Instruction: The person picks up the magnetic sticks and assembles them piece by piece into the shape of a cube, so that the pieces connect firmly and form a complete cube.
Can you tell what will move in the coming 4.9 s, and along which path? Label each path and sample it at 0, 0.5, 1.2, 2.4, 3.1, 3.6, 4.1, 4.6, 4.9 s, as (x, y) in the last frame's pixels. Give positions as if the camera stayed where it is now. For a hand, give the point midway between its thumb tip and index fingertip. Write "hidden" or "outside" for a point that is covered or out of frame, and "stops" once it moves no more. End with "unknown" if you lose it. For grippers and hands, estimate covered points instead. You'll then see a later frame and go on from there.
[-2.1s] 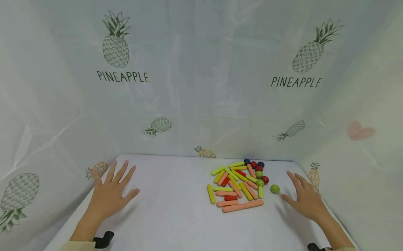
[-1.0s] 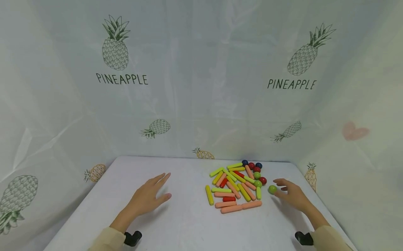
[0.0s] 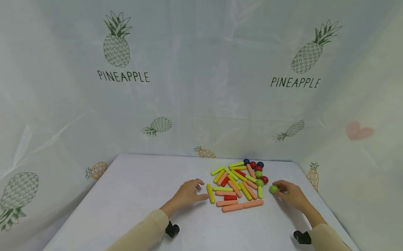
yellow magnetic stick: (211, 194) (211, 193) (208, 191) (201, 200) (201, 204) (200, 207) (200, 211) stops
green magnetic ball: (273, 190) (273, 189) (274, 190) (262, 191) (222, 210) (215, 212) stops
left hand: (207, 193) (213, 194) (209, 196) (198, 202) (199, 207) (198, 210) stops
right hand: (277, 192) (276, 192) (277, 192) (265, 193) (223, 213) (215, 216) stops

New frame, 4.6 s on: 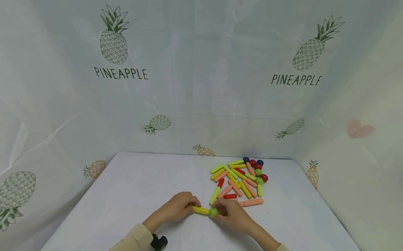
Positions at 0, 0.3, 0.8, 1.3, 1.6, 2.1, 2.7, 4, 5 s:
yellow magnetic stick: (200, 210) (199, 210) (199, 208) (199, 209) (198, 209) (196, 214) (191, 222) stops
green magnetic ball: (213, 213) (213, 213) (212, 214) (212, 213) (212, 211) (210, 210) (204, 208) (196, 202) (195, 202)
right hand: (213, 216) (213, 216) (212, 216) (213, 215) (215, 214) (212, 213) (215, 205) (214, 198) (212, 203)

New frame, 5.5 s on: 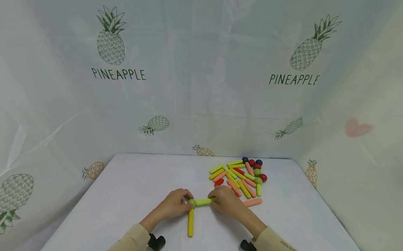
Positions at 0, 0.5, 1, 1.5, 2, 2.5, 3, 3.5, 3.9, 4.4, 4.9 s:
yellow magnetic stick: (191, 223) (187, 224) (187, 225) (188, 225) (187, 226) (188, 226) (188, 226) (186, 227) (186, 227) (187, 230) (194, 233)
green magnetic ball: (191, 204) (188, 204) (188, 203) (185, 204) (184, 204) (183, 205) (184, 205) (184, 205) (183, 205) (182, 212) (184, 217)
lime magnetic stick: (205, 202) (203, 202) (203, 202) (200, 200) (198, 200) (197, 200) (198, 201) (198, 201) (198, 202) (197, 203) (196, 205)
red magnetic ball: (263, 178) (263, 178) (263, 178) (263, 178) (264, 178) (266, 180) (241, 181) (215, 192) (212, 195) (209, 196) (207, 193)
right hand: (210, 203) (207, 205) (208, 205) (234, 187) (267, 179) (268, 182) (242, 184) (216, 195) (211, 198) (209, 198) (208, 196)

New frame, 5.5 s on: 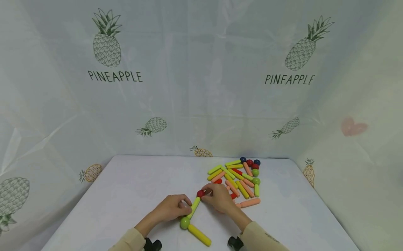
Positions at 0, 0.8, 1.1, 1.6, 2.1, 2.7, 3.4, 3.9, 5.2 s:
green magnetic ball: (184, 222) (181, 232) (180, 232) (180, 233) (179, 234) (184, 234) stops
lime magnetic stick: (193, 208) (189, 214) (188, 215) (186, 215) stops
red magnetic ball: (201, 194) (196, 198) (194, 199) (190, 199) (188, 200) (188, 199) (188, 199) (187, 197) (185, 195)
pink magnetic stick: (229, 209) (229, 209) (229, 209) (229, 209) (230, 210) (230, 207) (207, 198) (200, 197) (199, 196)
left hand: (192, 212) (196, 201) (194, 201) (191, 201) (188, 201) (188, 201) (188, 200) (187, 199) (195, 200)
right hand: (202, 197) (197, 202) (204, 201) (232, 206) (234, 210) (235, 210) (212, 201) (206, 198) (255, 173)

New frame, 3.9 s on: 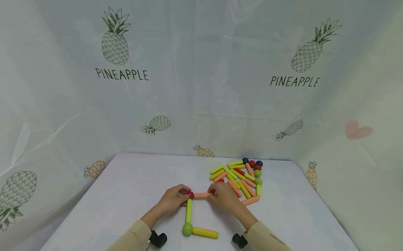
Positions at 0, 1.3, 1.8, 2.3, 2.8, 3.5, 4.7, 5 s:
yellow magnetic stick: (205, 233) (205, 232) (205, 232) (204, 232) (203, 229) (201, 226) (200, 221) (200, 221)
green magnetic ball: (187, 229) (187, 231) (187, 230) (186, 230) (185, 228) (183, 225) (184, 216) (185, 217)
lime magnetic stick: (189, 211) (187, 213) (187, 212) (186, 213) (185, 211) (183, 208) (183, 196) (183, 195)
red magnetic ball: (190, 195) (188, 194) (188, 193) (187, 194) (185, 192) (185, 191) (182, 189) (182, 189)
pink magnetic stick: (203, 196) (202, 195) (203, 196) (201, 196) (199, 194) (198, 192) (196, 189) (196, 189)
green magnetic ball: (258, 173) (258, 173) (259, 176) (256, 173) (217, 189) (212, 191) stops
left hand: (190, 197) (197, 198) (197, 198) (196, 199) (194, 197) (193, 193) (196, 226) (196, 226)
right hand: (208, 198) (258, 173) (263, 178) (257, 176) (218, 191) (211, 194) (225, 183) (251, 171)

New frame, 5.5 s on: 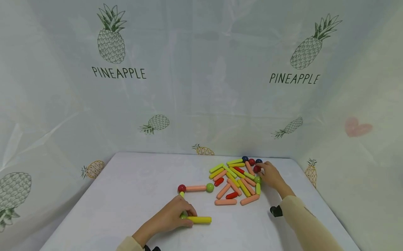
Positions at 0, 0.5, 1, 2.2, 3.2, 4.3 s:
red magnetic ball: (257, 169) (261, 169) (242, 187) (214, 219) stops
right hand: (260, 172) (261, 173) (242, 190) (215, 222) (226, 207) (219, 207)

